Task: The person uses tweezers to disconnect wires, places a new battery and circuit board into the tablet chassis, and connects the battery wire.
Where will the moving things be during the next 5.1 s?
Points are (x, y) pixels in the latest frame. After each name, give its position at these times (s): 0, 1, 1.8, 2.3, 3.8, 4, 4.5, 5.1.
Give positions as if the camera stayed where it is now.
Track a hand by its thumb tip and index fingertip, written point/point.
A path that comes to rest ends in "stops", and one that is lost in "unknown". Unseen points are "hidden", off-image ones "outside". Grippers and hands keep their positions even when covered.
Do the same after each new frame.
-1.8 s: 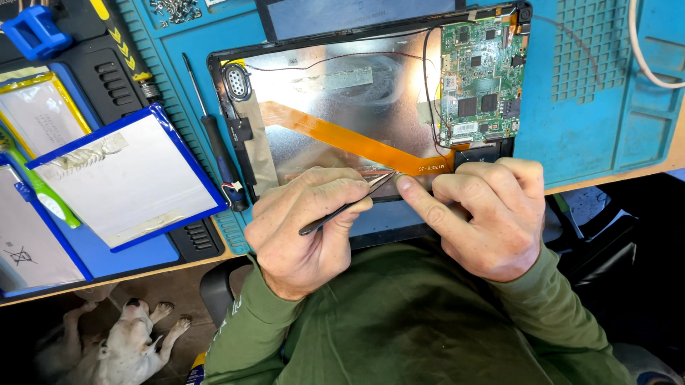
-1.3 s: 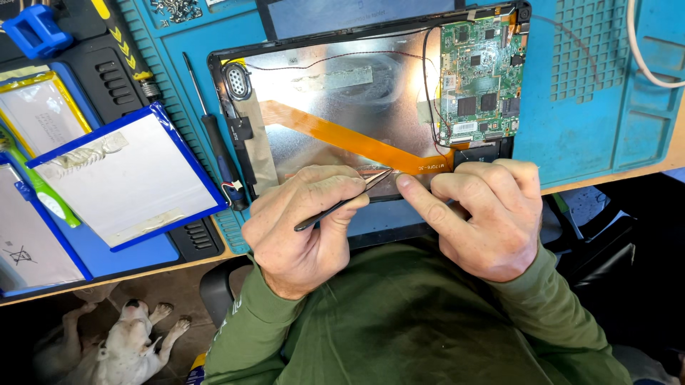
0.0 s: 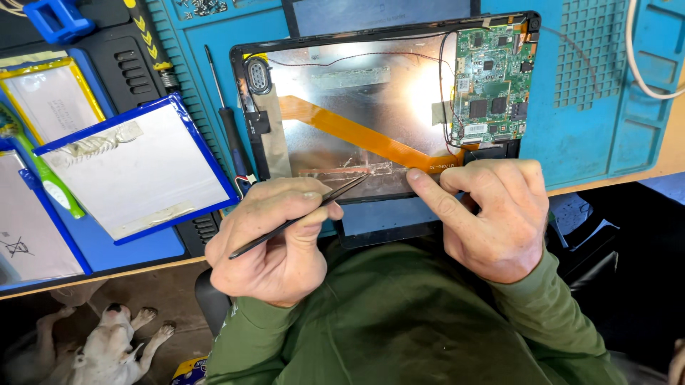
black tweezers: (300, 217) (279, 189) hidden hidden (91, 63) stops
blue-edged battery with black foam strips: (137, 169) (137, 169) (137, 169) (149, 174) (352, 142) (365, 136) (359, 138) (372, 272)
thin clear pinkish tape backing strip: (345, 170) (399, 81) (524, 52) (581, 39) stops
left hand: (312, 210)/(310, 200) (334, 180)/(320, 169) outside (116, 83)/(86, 78) (361, 202)/(349, 115) (368, 193)/(363, 105) (369, 193)/(359, 106) (360, 311)/(354, 241)
right hand: (450, 181)/(411, 171) (489, 182)/(448, 178) (630, 116)/(605, 90) (546, 116)/(549, 82) (537, 134)/(544, 75) (534, 137)/(548, 75) (541, 146)/(545, 85) (446, 269)/(442, 269)

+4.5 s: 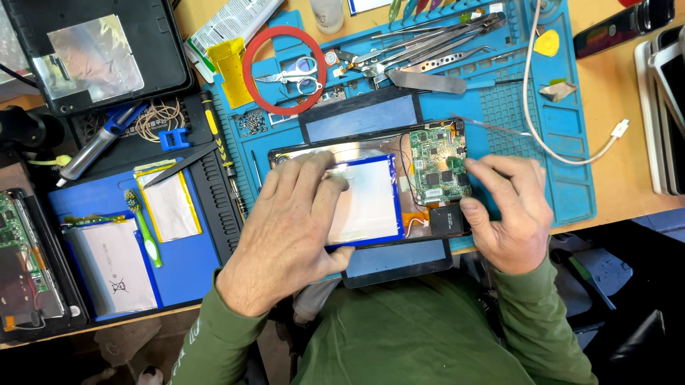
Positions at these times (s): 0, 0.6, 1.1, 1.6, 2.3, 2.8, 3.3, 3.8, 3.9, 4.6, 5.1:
blue-edged battery with black foam strips: (347, 203) (358, 304) (355, 257) (333, 221) (361, 211) (354, 200) (343, 202) stops
open tablet chassis with green circuit board: (370, 188) (370, 188) (370, 188) (370, 188) (365, 192) stops
left hand: (353, 242)/(339, 184) (334, 315)/(335, 272) (352, 303)/(338, 239) (338, 269)/(321, 202) (363, 251)/(345, 196) (309, 255)/(264, 202) (309, 249)/(274, 198) (309, 247)/(278, 202) (310, 245)/(278, 198) (360, 260)/(345, 207) (381, 241)/(373, 181)
right hand: (467, 204)/(470, 163) (407, 295)/(412, 300) (394, 277)/(382, 273) (409, 184)/(415, 186) (372, 263)/(381, 194) (371, 244)/(382, 186) (362, 247)/(373, 182) (358, 245)/(371, 184) (360, 247)/(370, 183) (433, 200)/(464, 128) (417, 182)/(417, 153)

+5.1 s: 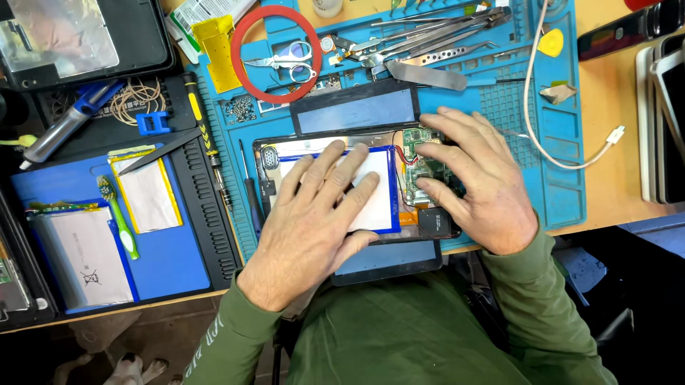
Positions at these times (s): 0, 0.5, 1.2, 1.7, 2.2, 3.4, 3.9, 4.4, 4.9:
blue-edged battery with black foam strips: (340, 192) (347, 193) (345, 193) (366, 193) (362, 193) (361, 209) stops
open tablet chassis with green circuit board: (359, 187) (361, 186) (362, 184) (383, 183) (377, 184) (367, 192) stops
left hand: (377, 239)/(373, 177) (402, 221)/(396, 164) (343, 227)/(322, 177) (370, 226)/(358, 176) (425, 218)/(415, 165) (414, 158)/(420, 151) (421, 157)/(421, 155) (426, 157)/(418, 164) (427, 155)/(418, 161)
right hand: (418, 180)/(420, 149) (419, 178)/(420, 144) (421, 174)/(423, 135) (453, 162)/(449, 122) (455, 164)/(449, 124) (427, 152)/(433, 158) (429, 151)/(432, 153) (424, 154)/(427, 156) (426, 154)/(427, 156)

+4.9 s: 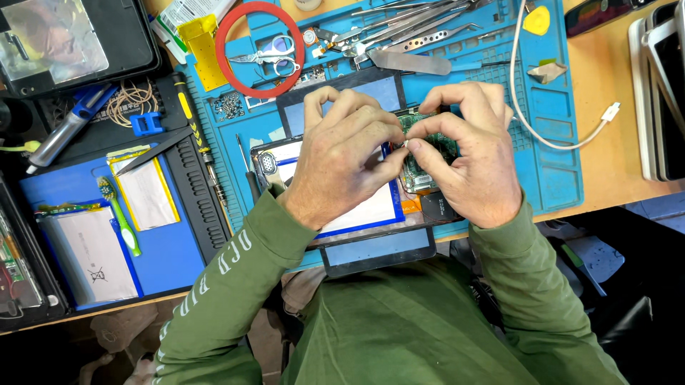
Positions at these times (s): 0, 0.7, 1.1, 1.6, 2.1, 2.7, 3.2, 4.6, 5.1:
left hand: (408, 137)/(398, 143) (392, 121)/(385, 139) (386, 117)/(382, 139) (376, 129)/(380, 131) (392, 119)/(389, 127) (373, 125)/(391, 123) (391, 145)/(388, 143) (369, 145)/(377, 155) (397, 124)/(388, 127)
right hand: (410, 137)/(410, 139) (426, 157)/(439, 110) (427, 153)/(441, 112) (415, 173)/(399, 170) (412, 141)/(424, 158) (401, 152)/(390, 151) (410, 168)/(381, 167) (416, 171)/(398, 170) (416, 172)/(397, 169)

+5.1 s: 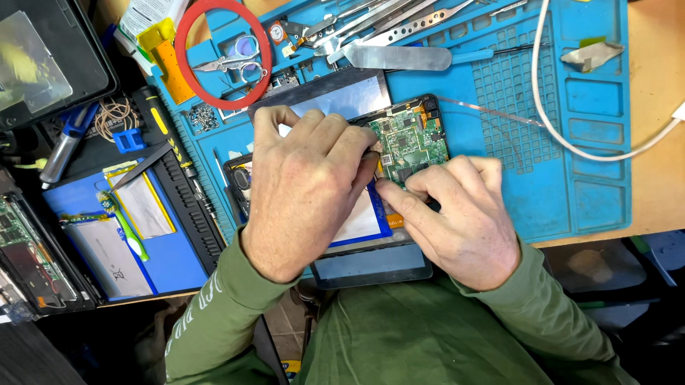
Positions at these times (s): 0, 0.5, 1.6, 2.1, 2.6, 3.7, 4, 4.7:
left hand: (375, 139)/(362, 145) (364, 134)/(348, 164) (374, 148)/(361, 144) (367, 171)/(348, 151) (347, 156)/(337, 156) (345, 151)/(338, 155) stops
right hand: (402, 191)/(381, 188) (406, 192)/(379, 189) (406, 195)/(381, 187) (387, 167)/(383, 155) (367, 148)/(367, 148) (371, 146)/(364, 144) stops

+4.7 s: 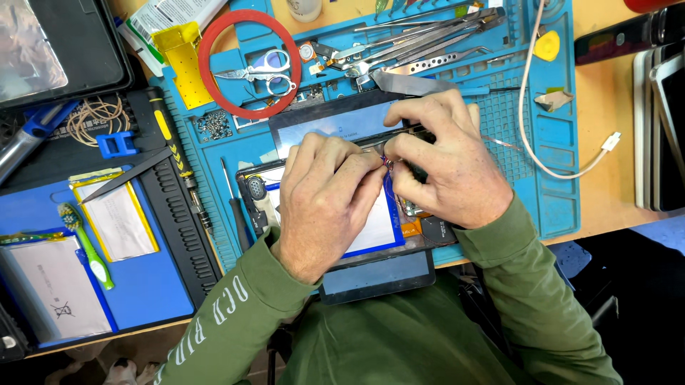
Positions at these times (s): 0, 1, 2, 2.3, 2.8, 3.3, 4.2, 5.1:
blue-edged battery with black foam strips: (353, 220) (353, 220) (338, 208) (355, 219) (355, 225) (351, 243) stops
open tablet chassis with green circuit board: (353, 199) (353, 199) (363, 202) (380, 211) (377, 216) (376, 234) stops
small pale grey tape piece: (245, 166) (245, 166) (245, 166) (245, 166) (248, 175) (302, 225) (347, 196) (329, 201)
left hand: (381, 159)/(374, 163) (244, 256)/(222, 240) (273, 213)/(239, 178) (280, 232)/(256, 200) (245, 163)/(228, 170) (306, 211)/(303, 213) (353, 186)/(351, 184) (316, 222)/(312, 221)
right hand: (398, 157)/(395, 160) (379, 221)/(375, 206) (454, 170)/(472, 105) (472, 179)/(480, 124) (463, 186)/(465, 141) (478, 198)/(476, 162) (366, 245)/(341, 227) (371, 226)/(343, 218)

